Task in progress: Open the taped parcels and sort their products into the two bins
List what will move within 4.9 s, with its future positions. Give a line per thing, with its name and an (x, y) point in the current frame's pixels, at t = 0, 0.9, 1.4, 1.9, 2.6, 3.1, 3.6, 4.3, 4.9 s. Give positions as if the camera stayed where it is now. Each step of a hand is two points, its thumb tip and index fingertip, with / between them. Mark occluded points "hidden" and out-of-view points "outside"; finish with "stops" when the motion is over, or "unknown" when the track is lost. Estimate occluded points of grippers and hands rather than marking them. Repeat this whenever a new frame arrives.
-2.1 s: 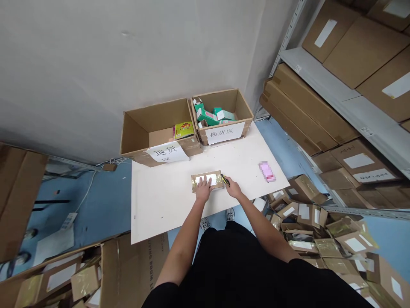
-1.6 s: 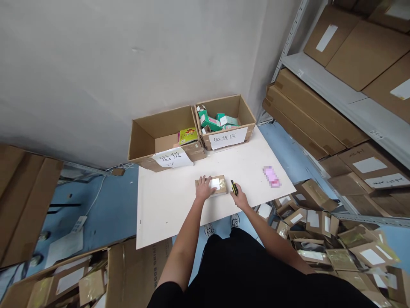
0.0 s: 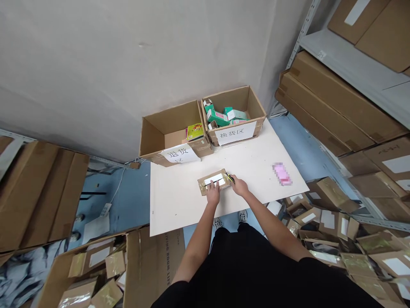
small taped cardboard parcel: (214, 181) (214, 181) (192, 186) (172, 193) (174, 193) (176, 192) (199, 187) (217, 179) (217, 179)
black and yellow utility knife: (231, 179) (231, 178) (208, 184) (183, 191) (172, 184) (186, 199) (216, 189) (236, 182) (236, 184)
left hand: (220, 189)/(218, 182) (209, 189)/(204, 183) (187, 193)/(183, 186) (169, 199)/(164, 190) (179, 203)/(172, 189) (179, 202)/(173, 190) (205, 195)/(196, 188) (217, 186)/(217, 176) (218, 188)/(217, 179)
right hand: (232, 183)/(230, 176) (223, 181)/(232, 177) unknown

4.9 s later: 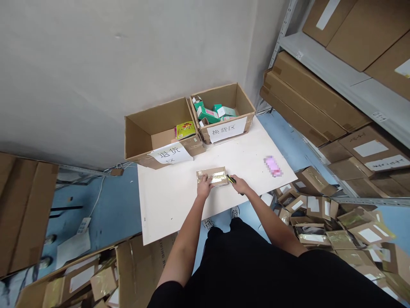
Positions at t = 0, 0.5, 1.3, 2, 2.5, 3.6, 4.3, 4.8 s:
small taped cardboard parcel: (212, 177) (214, 176) (212, 181) (214, 183) (213, 183) (206, 185) stops
black and yellow utility knife: (231, 180) (229, 176) (232, 170) (232, 179) (236, 185) (241, 180) stops
left hand: (214, 186)/(212, 176) (210, 180)/(206, 170) (216, 191)/(215, 180) (219, 189)/(215, 182) (220, 190)/(216, 182) (200, 186)/(196, 188) (192, 189)/(191, 186) (203, 201)/(208, 199)
right hand: (233, 184)/(230, 177) (222, 179)/(232, 172) (223, 178)/(234, 168) (233, 183)/(231, 176) (236, 188)/(233, 183) (211, 177)/(215, 172) (210, 187)/(213, 174) (217, 184)/(222, 183)

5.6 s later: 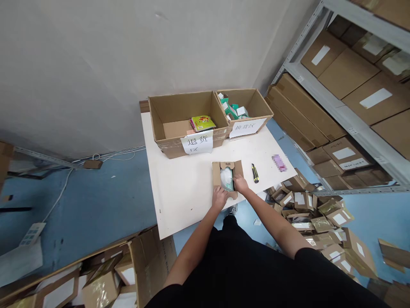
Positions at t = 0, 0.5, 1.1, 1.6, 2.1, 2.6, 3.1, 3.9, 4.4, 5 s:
small taped cardboard parcel: (227, 179) (226, 177) (226, 176) (226, 177) (222, 176) (190, 183) (195, 182) stops
green and white product carton: (229, 182) (228, 181) (226, 181) (227, 176) (227, 169) (224, 172) (231, 170) stops
left hand: (227, 193)/(228, 195) (225, 194)/(229, 193) (224, 192)/(228, 192) (224, 189)/(228, 191) (222, 190)/(226, 191) (192, 200)/(197, 200) (231, 175)/(231, 164) (224, 170)/(223, 164) (229, 177)/(223, 162) (231, 178)/(226, 162)
right hand: (236, 181)/(232, 182) (230, 167)/(226, 160) (224, 174)/(221, 166) (229, 172)/(228, 168) (228, 169)/(226, 160) (227, 175)/(222, 165) (232, 174)/(227, 161) (233, 167)/(228, 164) (230, 175)/(225, 170) (231, 174)/(231, 171)

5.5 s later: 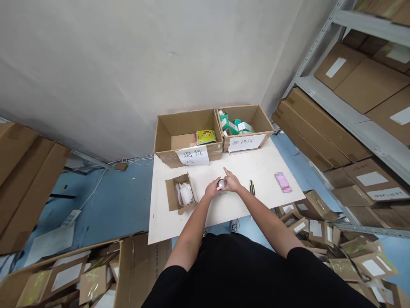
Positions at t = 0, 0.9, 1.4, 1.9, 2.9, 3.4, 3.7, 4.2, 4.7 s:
green and white product carton: (222, 186) (233, 190) (233, 190) (233, 190) (224, 187) (223, 183) stops
pink bottle with silver lid: (222, 184) (236, 169) (235, 161) (234, 165) (220, 178) (223, 183) (221, 185) (220, 186) hidden
left hand: (223, 193)/(220, 177) (243, 168)/(227, 148) (242, 158)/(221, 137) (239, 159)/(221, 137) (222, 177)/(213, 166) (227, 187)/(222, 176) (218, 182)/(211, 178) (213, 184)/(214, 179) (222, 184)/(220, 177)
right hand: (221, 190)/(223, 184) (239, 174)/(240, 154) (234, 176)/(243, 150) unknown

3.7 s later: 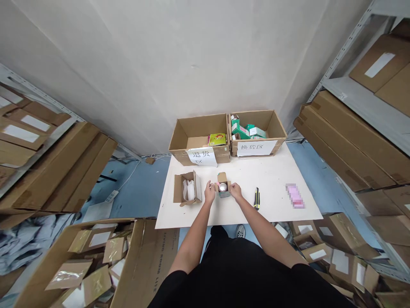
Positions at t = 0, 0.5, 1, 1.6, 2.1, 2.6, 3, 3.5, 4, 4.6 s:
left hand: (220, 184)/(215, 179) (216, 185)/(218, 181) (223, 186)/(223, 180) (220, 187)/(222, 177) (222, 183)/(222, 175) (222, 183)/(221, 174) (222, 189)/(224, 183) (222, 188)/(224, 183) (224, 183)/(225, 179) (222, 179)/(223, 176)
right hand: (228, 184)/(228, 186) (226, 190)/(225, 186) (225, 191)/(225, 186) (221, 192)/(220, 183) (222, 190)/(222, 184) (222, 187)/(221, 179) (226, 189)/(228, 183) (227, 188)/(225, 186) (228, 183)/(226, 181) (227, 180)/(224, 179)

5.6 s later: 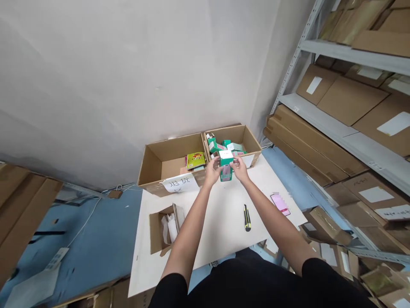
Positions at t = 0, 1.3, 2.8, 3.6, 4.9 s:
small taped cardboard parcel: (167, 229) (177, 229) hidden hidden hidden
left hand: (222, 166)/(218, 156) (173, 257)/(175, 248) outside outside unknown
right hand: (230, 163)/(231, 158) (186, 250)/(182, 243) outside outside outside

